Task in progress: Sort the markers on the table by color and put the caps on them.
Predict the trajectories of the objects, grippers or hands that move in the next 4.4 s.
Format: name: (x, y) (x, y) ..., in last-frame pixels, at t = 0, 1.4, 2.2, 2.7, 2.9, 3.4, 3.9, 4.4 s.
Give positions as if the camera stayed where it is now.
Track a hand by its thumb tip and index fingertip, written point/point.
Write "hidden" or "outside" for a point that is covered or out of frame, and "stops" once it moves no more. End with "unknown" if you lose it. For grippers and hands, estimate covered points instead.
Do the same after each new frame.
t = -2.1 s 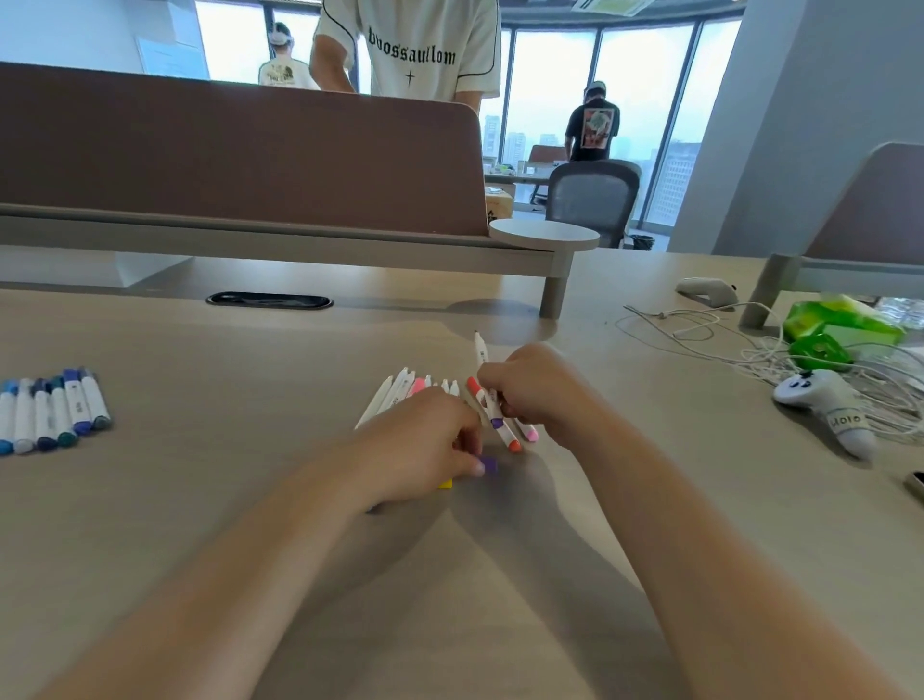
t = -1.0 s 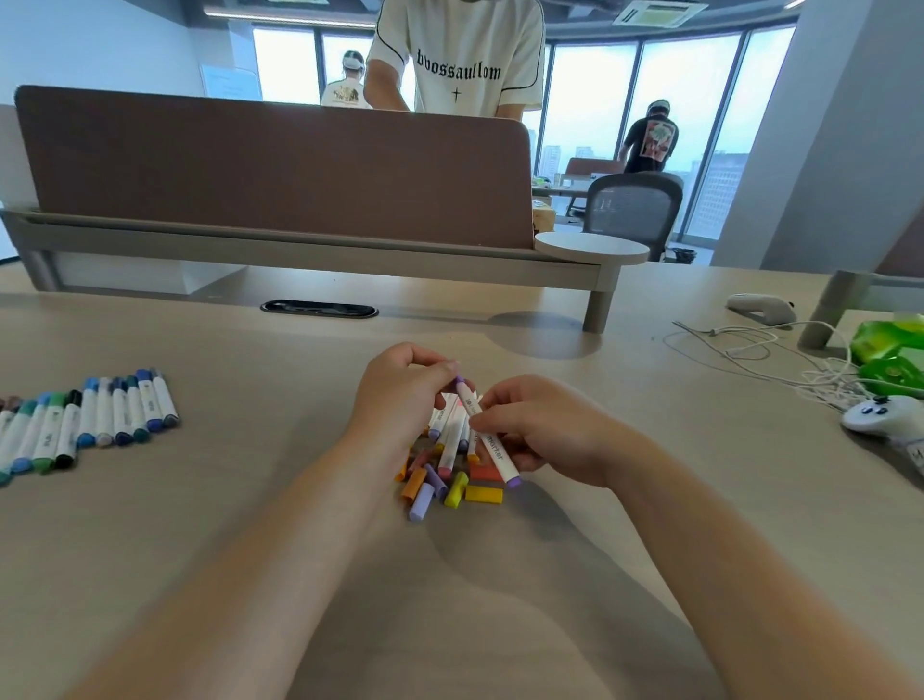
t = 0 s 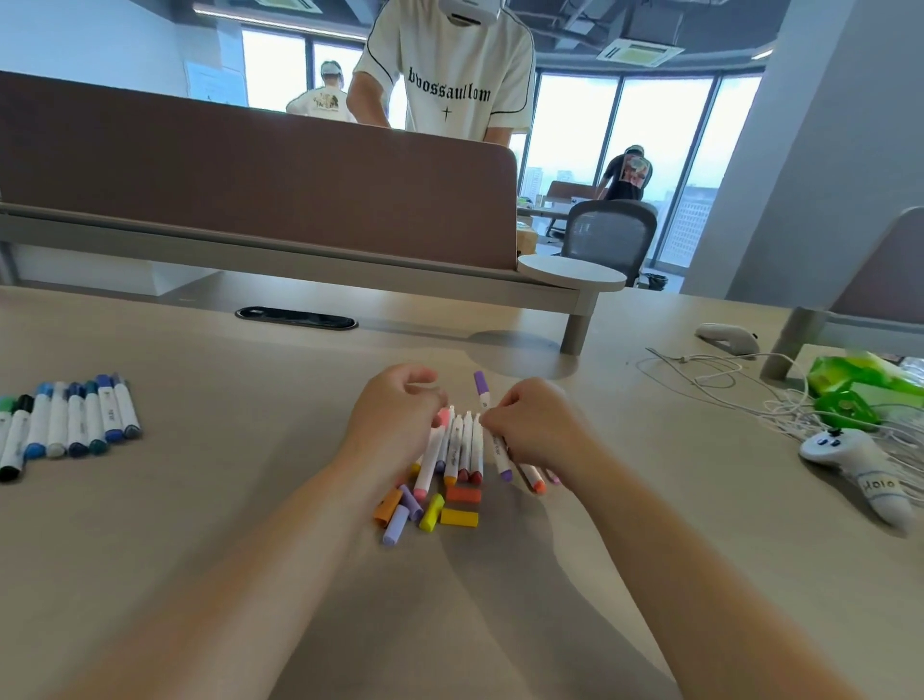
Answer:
purple marker: (494, 432) (514, 479) stops
purple cap: (481, 382) hidden (489, 424) stops
red marker: (476, 449) (470, 429) (510, 425) (512, 417) (516, 412) (510, 417) (494, 453) (486, 478)
red-orange cap: (463, 495) (463, 495) (463, 495) (471, 497) (471, 495) (476, 469) (471, 489) (463, 503)
left hand: (439, 381)/(437, 361) (428, 412)/(424, 419) (470, 475)/(467, 475) (477, 491)/(467, 490) (478, 487)/(466, 491) (476, 463)/(465, 471) (475, 482)/(469, 484) (462, 409)/(468, 418)
right hand: (485, 413)/(495, 433) (466, 422)/(480, 449) (495, 415)/(511, 434) (504, 408)/(515, 424) (507, 401)/(515, 418) (501, 410)/(511, 425) (492, 450)/(508, 474) (532, 428)/(539, 436)

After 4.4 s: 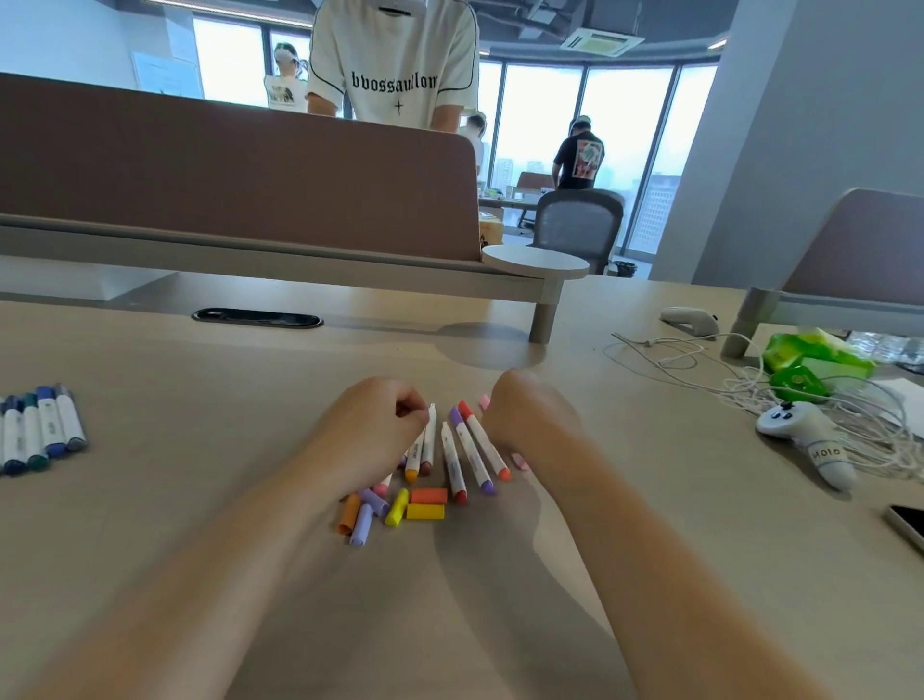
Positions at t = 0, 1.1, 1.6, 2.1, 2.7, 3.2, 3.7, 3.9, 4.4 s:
red-orange marker: (487, 445) (414, 412) (405, 407) (467, 389) (465, 405) (453, 413) (435, 410) (436, 410) (427, 415)
red cap: (465, 410) (402, 402) (393, 401) (430, 473) (416, 481) (404, 487) stops
red-orange cap: (429, 495) (429, 495) (429, 495) (429, 495) (439, 501) (394, 395) (391, 388) (390, 390) (375, 382)
left hand: (424, 402)/(432, 411) (401, 381)/(402, 405) (391, 369)/(393, 391) (434, 458)/(430, 458) (441, 495)/(434, 492) (394, 398)/(392, 399) (391, 382)/(388, 381) (390, 384)/(388, 380) (369, 380)/(380, 377)
right hand: (498, 418)/(505, 425) (408, 415)/(420, 432) (384, 406)/(412, 434) (453, 389)/(451, 400) (464, 413)/(454, 426) (443, 400)/(437, 419) (442, 411)/(431, 429) (443, 410)/(428, 426) (435, 416)/(423, 433)

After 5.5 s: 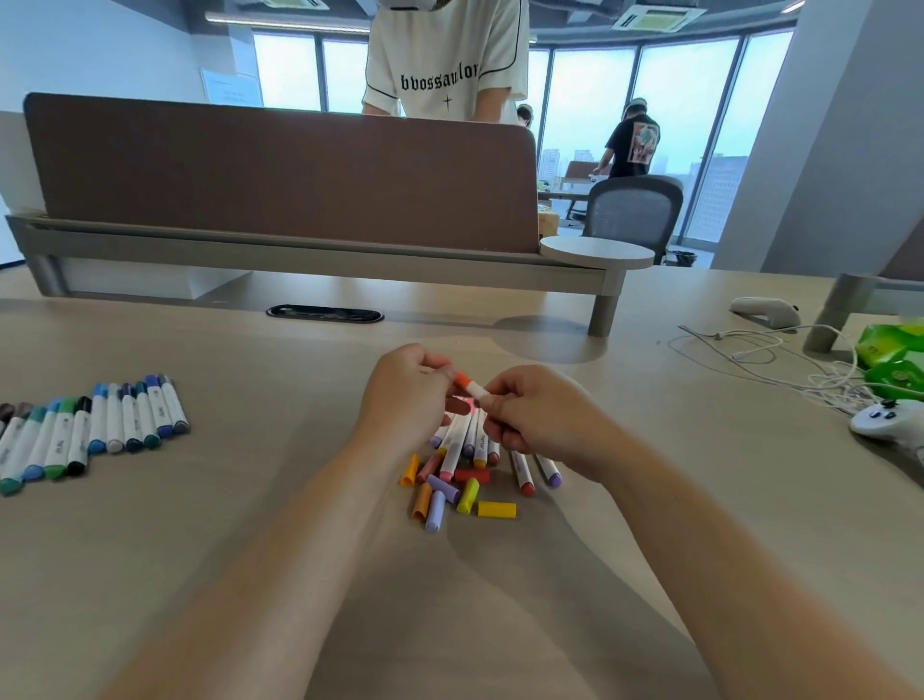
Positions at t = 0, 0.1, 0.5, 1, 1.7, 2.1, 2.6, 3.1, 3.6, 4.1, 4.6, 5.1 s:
red marker: (521, 471) (521, 471) (521, 471) (521, 471) (537, 459) (525, 427) (519, 415) (518, 428) (527, 431) (536, 430) (536, 445) (536, 461)
red-orange marker: (487, 398) (485, 385) (474, 399) (478, 426) stops
red cap: (472, 475) (472, 475) (472, 475) (472, 475) (481, 476) (478, 476) (468, 396) (456, 382) (474, 400) (515, 396) hidden hidden
red-orange cap: (462, 381) (460, 361) (461, 384) stops
left hand: (444, 363)/(456, 362) (446, 359)/(455, 336) (436, 362)/(449, 367) (445, 369)/(458, 384) (484, 464)/(478, 463) (463, 474)/(468, 482) (466, 409)/(466, 410) (440, 383)/(452, 379) (460, 382)/(472, 387) (458, 373)/(473, 374) (449, 364)/(465, 373) (439, 413)/(437, 417)
right hand: (486, 397)/(481, 418) (487, 385)/(485, 409) (473, 384)/(483, 400) (507, 391)/(505, 396) (521, 427)/(538, 436) (514, 410)/(533, 432) (518, 411)/(509, 421) (495, 413)/(501, 422) (496, 414)/(497, 415) (530, 403)/(547, 426) (508, 411)/(518, 415) (496, 423)/(512, 423)

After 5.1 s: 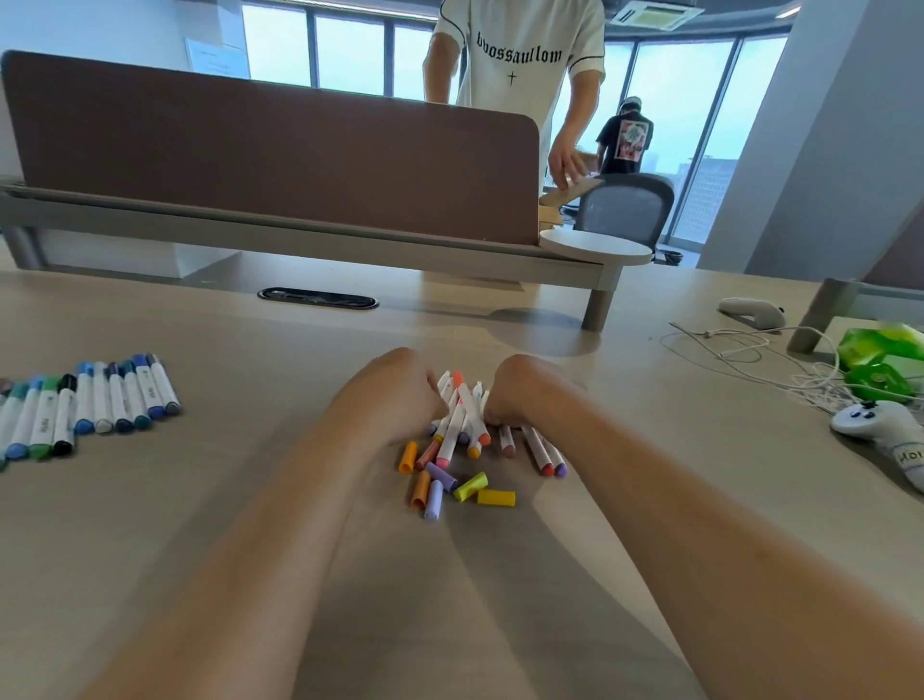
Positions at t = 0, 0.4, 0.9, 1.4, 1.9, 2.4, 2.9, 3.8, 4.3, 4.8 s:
dusty pink marker: (505, 433) (493, 389) (505, 392) (497, 394) (504, 413) (522, 397) (525, 446) stops
dusty pink cap: (429, 453) (430, 425) (432, 390) (433, 356) (453, 378) (488, 359) hidden hidden hidden hidden
orange marker: (476, 436) (476, 436) (476, 436) (476, 436) (476, 436) (476, 436) (476, 436) (476, 436) (480, 392) (466, 399)
left hand: (439, 401)/(437, 405) (433, 445)/(415, 442) (437, 382)/(419, 411) (418, 355)/(443, 359) (440, 361)/(459, 372) (442, 350)/(453, 332) (450, 362)/(466, 370) (450, 364)/(461, 370) (430, 402)/(407, 417) (415, 448)/(393, 438)
right hand: (494, 413)/(509, 413) (484, 380)/(507, 402) (490, 387)/(491, 410) (483, 391)/(482, 400) (475, 402)/(475, 406) (510, 393)/(518, 410) (468, 393)/(500, 418) (506, 420)/(509, 425) (478, 399)/(496, 409) (469, 405)/(477, 428)

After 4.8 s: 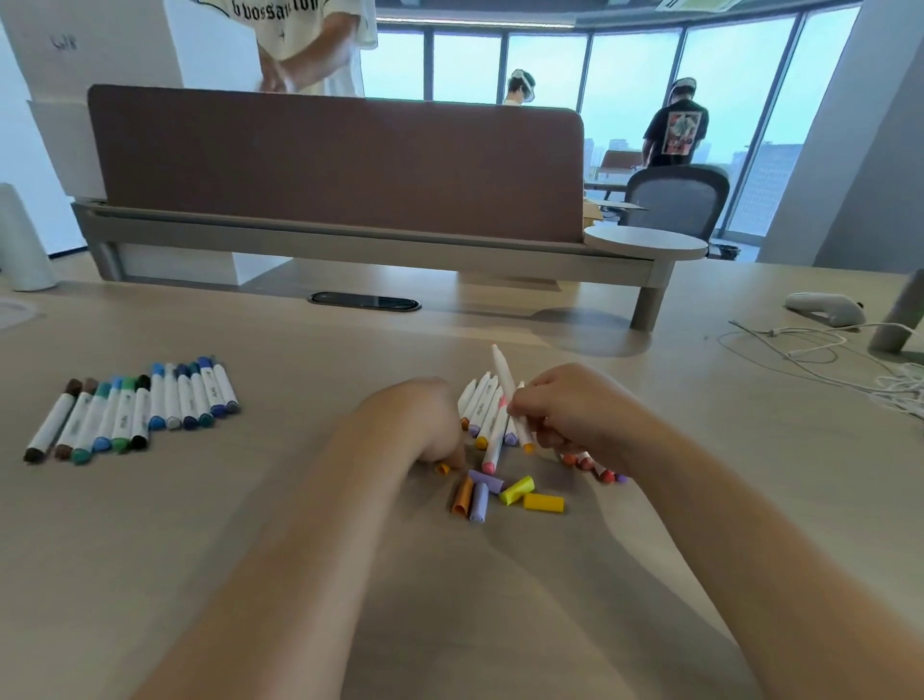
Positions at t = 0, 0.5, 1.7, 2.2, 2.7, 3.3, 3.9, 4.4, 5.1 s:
orange marker: (511, 400) (509, 413) (557, 411) (558, 452) stops
orange cap: (443, 466) (454, 384) (535, 368) hidden hidden hidden hidden hidden hidden
lavender marker: (511, 430) (511, 430) (511, 430) (511, 430) (519, 389) (526, 399) (514, 405) (513, 417) (536, 416)
lavender cap: (487, 481) (487, 481) (487, 481) (487, 481) (487, 481) (492, 480) (460, 355) (467, 373) (520, 373)
left hand: (459, 449)/(437, 439) (445, 376)/(450, 389) (473, 354)/(487, 348) (463, 352)/(477, 371) (489, 443)/(491, 440) (492, 483)/(471, 473) (468, 357)/(457, 360) (452, 363)/(472, 368) (447, 350)/(466, 352)
right hand: (513, 407)/(522, 430) (511, 425)/(503, 426) (544, 402)/(558, 412) (530, 402)/(533, 408) (519, 388)/(534, 409) (526, 398)/(539, 419) (505, 400)/(497, 398) (498, 404)/(491, 401) (518, 387)/(524, 409)

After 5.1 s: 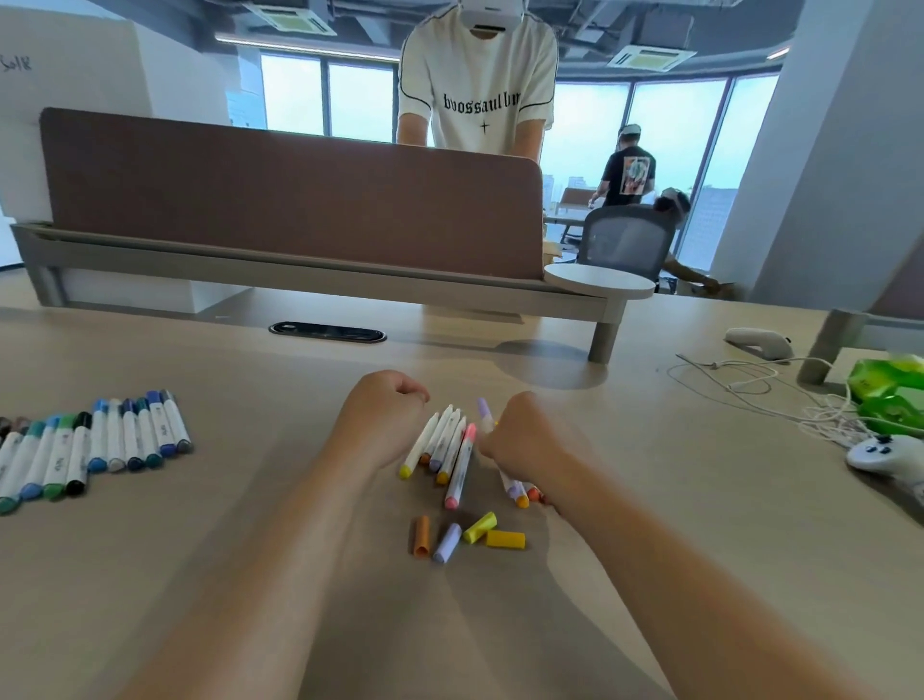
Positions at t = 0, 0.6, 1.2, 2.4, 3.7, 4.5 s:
lavender marker: (500, 452) (509, 486) stops
golden yellow marker: (452, 452) (465, 471) (497, 412) (482, 436) (487, 463) (487, 443)
golden yellow cap: (505, 540) (505, 540) (505, 540) (435, 398) (445, 416) (474, 404)
left hand: (412, 387)/(431, 388) (407, 381)/(423, 387) (488, 483)/(481, 483) (413, 392)/(433, 393) (434, 401)/(433, 398) (413, 382)/(422, 391)
right hand: (482, 422)/(487, 444) (421, 480)/(458, 449) (503, 431)/(512, 448) (480, 435)/(461, 424) (469, 448)/(456, 448) (480, 429)/(487, 432)

